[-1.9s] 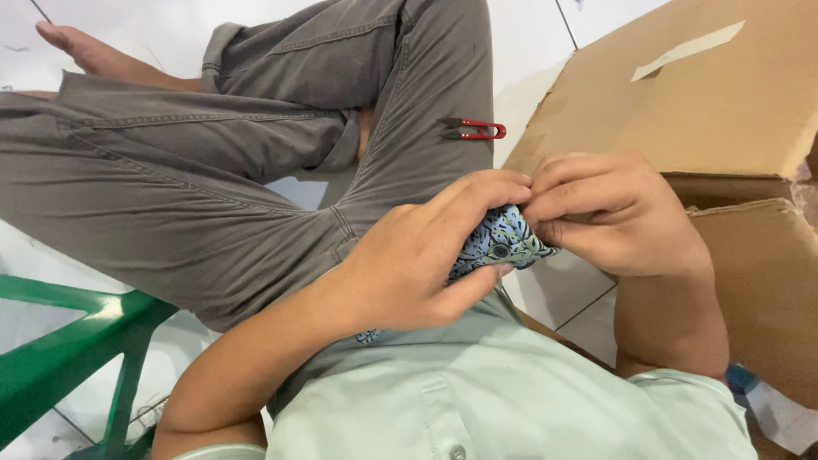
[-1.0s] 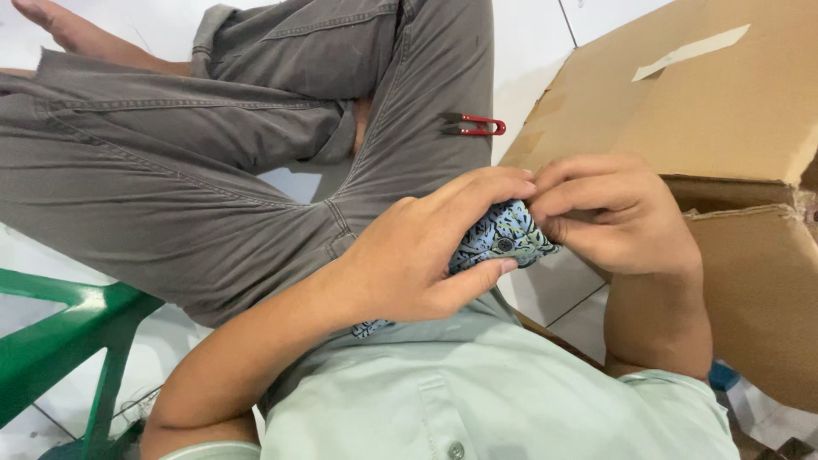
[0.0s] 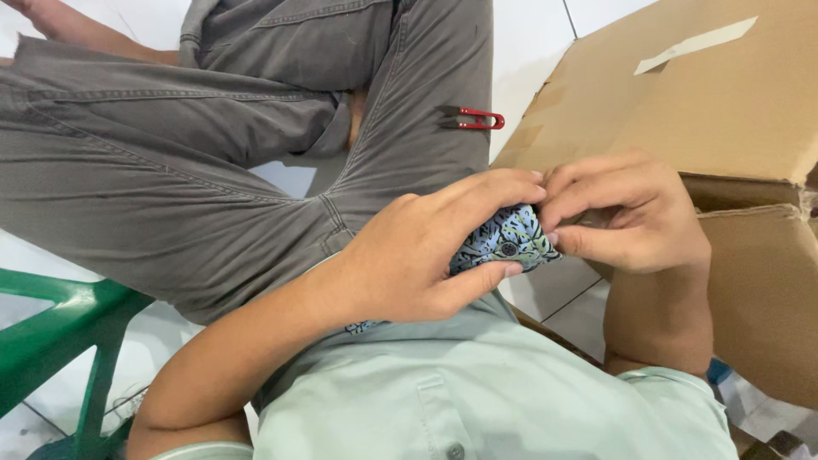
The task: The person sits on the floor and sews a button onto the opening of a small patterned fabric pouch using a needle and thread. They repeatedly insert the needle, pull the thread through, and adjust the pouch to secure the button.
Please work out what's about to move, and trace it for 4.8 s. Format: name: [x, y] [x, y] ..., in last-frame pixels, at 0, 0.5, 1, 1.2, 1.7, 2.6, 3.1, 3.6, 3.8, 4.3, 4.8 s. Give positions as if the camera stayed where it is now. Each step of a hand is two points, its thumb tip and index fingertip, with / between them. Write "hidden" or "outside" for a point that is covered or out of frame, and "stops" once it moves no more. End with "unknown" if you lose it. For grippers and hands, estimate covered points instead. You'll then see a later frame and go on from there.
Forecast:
blue patterned fabric pouch: [496, 245] [496, 245] [531, 236] [504, 236] [484, 245] [483, 237] [485, 225] [481, 224] [482, 222] [463, 219] [462, 218]
left hand: [508, 275]/[535, 188] [507, 274]/[531, 186] [523, 251]/[527, 215] [507, 264]/[506, 211] [483, 278]/[489, 220] [476, 258]/[474, 217] [475, 245]/[471, 208] [472, 241]/[466, 213] [471, 240]/[465, 212] [472, 233]/[457, 196] [470, 232]/[453, 196]
right hand: [555, 240]/[549, 225] [548, 237]/[536, 224] [553, 229]/[541, 215] [557, 224]/[549, 209] [548, 245]/[544, 221] [516, 238]/[505, 219] [524, 222]/[505, 206] [499, 220]/[486, 208] [497, 223]/[486, 210] [501, 214]/[491, 204] [494, 208]/[484, 198]

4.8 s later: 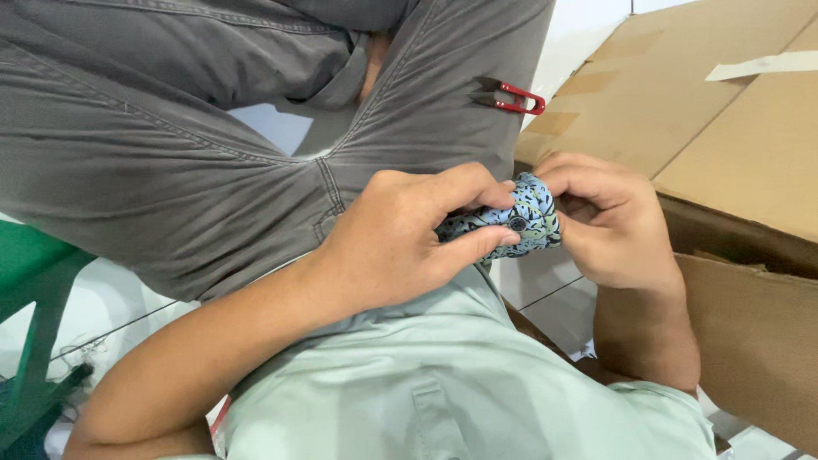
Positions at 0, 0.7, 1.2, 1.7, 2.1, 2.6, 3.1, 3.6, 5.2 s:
blue patterned fabric pouch: [498, 221] [500, 229] [430, 257] [438, 242] [467, 225] [482, 214] [485, 167] [445, 166] [463, 182]
needle with black thread: hidden hidden hidden [644, 252] [529, 241] [515, 220] hidden hidden hidden
left hand: [512, 242]/[500, 197] [509, 248]/[503, 214] [458, 256]/[489, 190] [436, 220]/[426, 200] [459, 214]/[442, 182] [485, 226]/[471, 195] [494, 231]/[515, 198] [501, 269]/[502, 271] [473, 268]/[507, 256]
right hand: [531, 215]/[524, 202] [512, 246]/[527, 242] outside [809, 254]/outside [546, 253]/[552, 229] [527, 244]/[534, 224] [529, 230]/[546, 213] [527, 245]/[539, 217] [522, 233]/[527, 222]

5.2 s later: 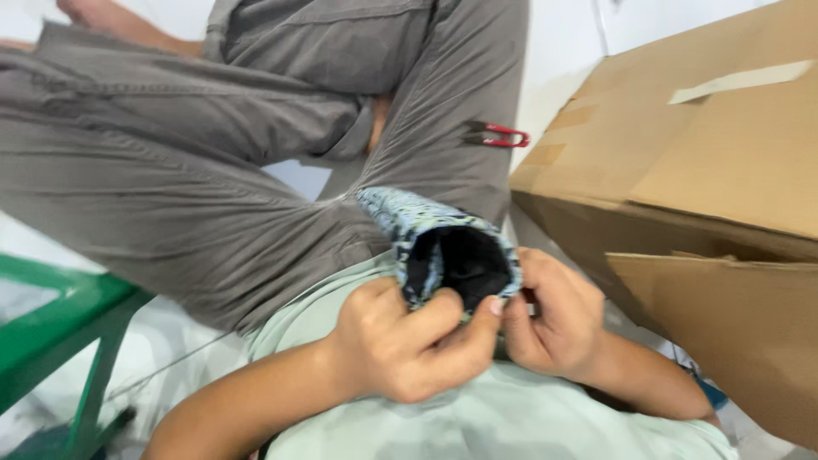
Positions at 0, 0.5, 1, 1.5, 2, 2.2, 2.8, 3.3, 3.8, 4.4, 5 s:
blue patterned fabric pouch: [441, 243] [505, 243] [453, 205] [482, 229] [421, 351] [427, 332] [394, 316] [386, 305] [405, 304] [411, 294] [398, 298]
needle with black thread: hidden hidden hidden [693, 155] [528, 209] hidden hidden hidden hidden hidden hidden
right hand: [501, 283]/[504, 273] [551, 289]/[565, 282] [549, 269]/[558, 254] [713, 128]/[687, 136] [662, 139]/[655, 142] [536, 212]/[541, 209] [477, 271]/[473, 271] [460, 271]/[449, 265] [438, 272]/[434, 261] [431, 274]/[425, 259] [432, 273]/[426, 257]

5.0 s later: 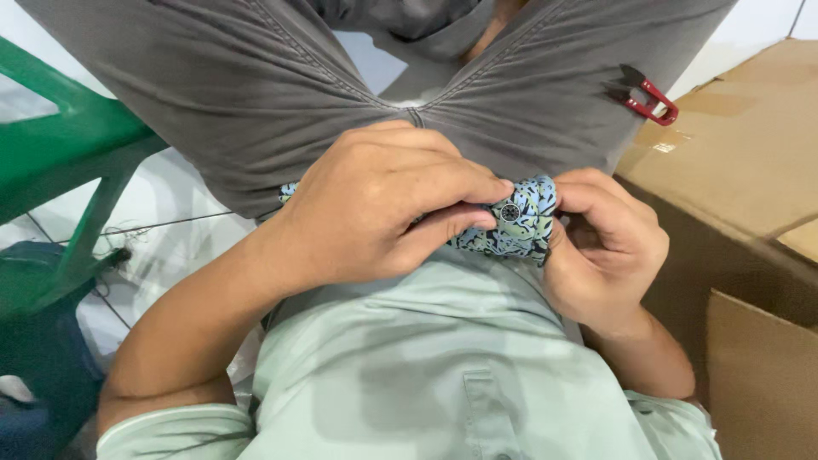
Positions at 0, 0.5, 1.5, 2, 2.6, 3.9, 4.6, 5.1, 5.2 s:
blue patterned fabric pouch: [501, 224] [503, 224] [490, 215] [492, 216] [565, 270] [684, 246] [657, 204] [677, 161] [666, 157]
left hand: [492, 227]/[501, 190] [491, 227]/[502, 194] [479, 214]/[483, 185] [489, 221]/[482, 184] [581, 254]/[562, 218] [693, 208]/[717, 131] [663, 186]/[664, 144] [664, 209]/[666, 168] [658, 203]/[655, 167]
right hand: [536, 214]/[538, 193] [528, 208]/[532, 200] [505, 198]/[513, 188] [517, 206]/[521, 194] [616, 219]/[631, 206] unknown

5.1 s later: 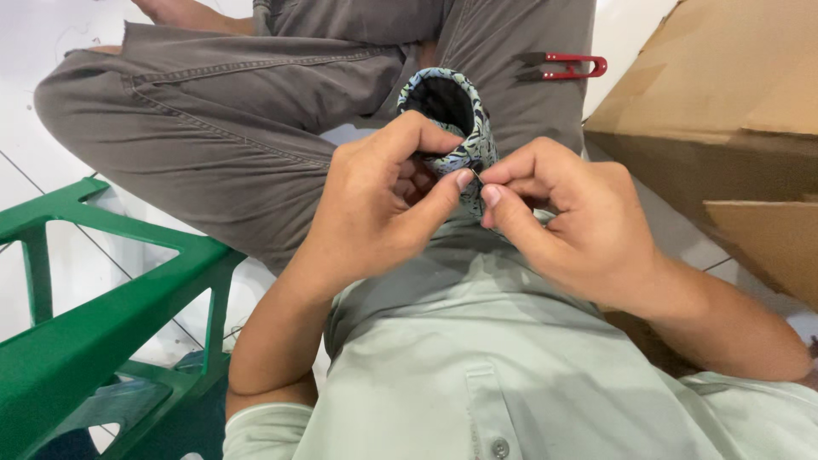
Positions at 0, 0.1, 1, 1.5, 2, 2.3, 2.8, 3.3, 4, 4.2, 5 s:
blue patterned fabric pouch: [454, 147] [450, 146] [456, 143] [448, 121] [450, 126] [452, 140] [446, 142] [439, 138] [455, 165] [451, 195] [443, 192]
left hand: [465, 175]/[450, 154] [462, 172]/[447, 155] [469, 177]/[450, 156] [474, 182]/[475, 151] [484, 214]/[488, 193] [483, 211]/[485, 188] [487, 212]/[490, 191] [488, 227]/[491, 206] [454, 126]/[457, 108] [456, 114]/[462, 109] [411, 196]/[406, 172]
right hand: [493, 194]/[491, 185] [495, 192]/[494, 183] [498, 186]/[510, 171] [504, 178]/[527, 156] [515, 198]/[509, 197] [515, 207]/[506, 198] [519, 195]/[509, 193] [516, 185]/[512, 165] outside outside [573, 59]/[588, 32]

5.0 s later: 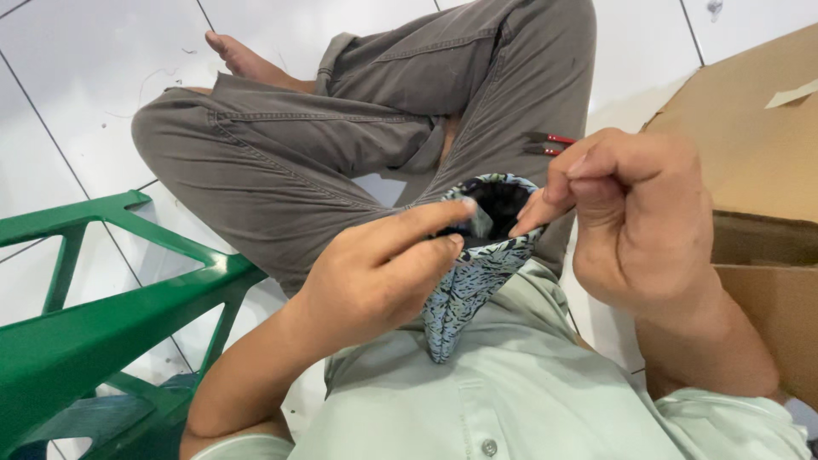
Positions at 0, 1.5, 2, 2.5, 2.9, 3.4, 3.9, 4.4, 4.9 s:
blue patterned fabric pouch: [473, 266] [445, 228] [446, 226] [443, 226] [446, 226] [454, 228] stops
left hand: [444, 263]/[446, 247] [454, 264]/[442, 284] [463, 268]/[441, 285] [462, 266]/[445, 280] [461, 264]/[449, 275] [464, 255]/[456, 273] [460, 265]/[464, 263] [453, 254]/[457, 252] [453, 262]/[453, 259]
right hand: [583, 184]/[596, 167] [516, 253]/[503, 238] [531, 244]/[506, 238] [513, 245]/[500, 228] [522, 248]/[502, 229] [507, 247]/[501, 235] [504, 253]/[511, 236] [513, 247]/[537, 237] [505, 251]/[545, 242]

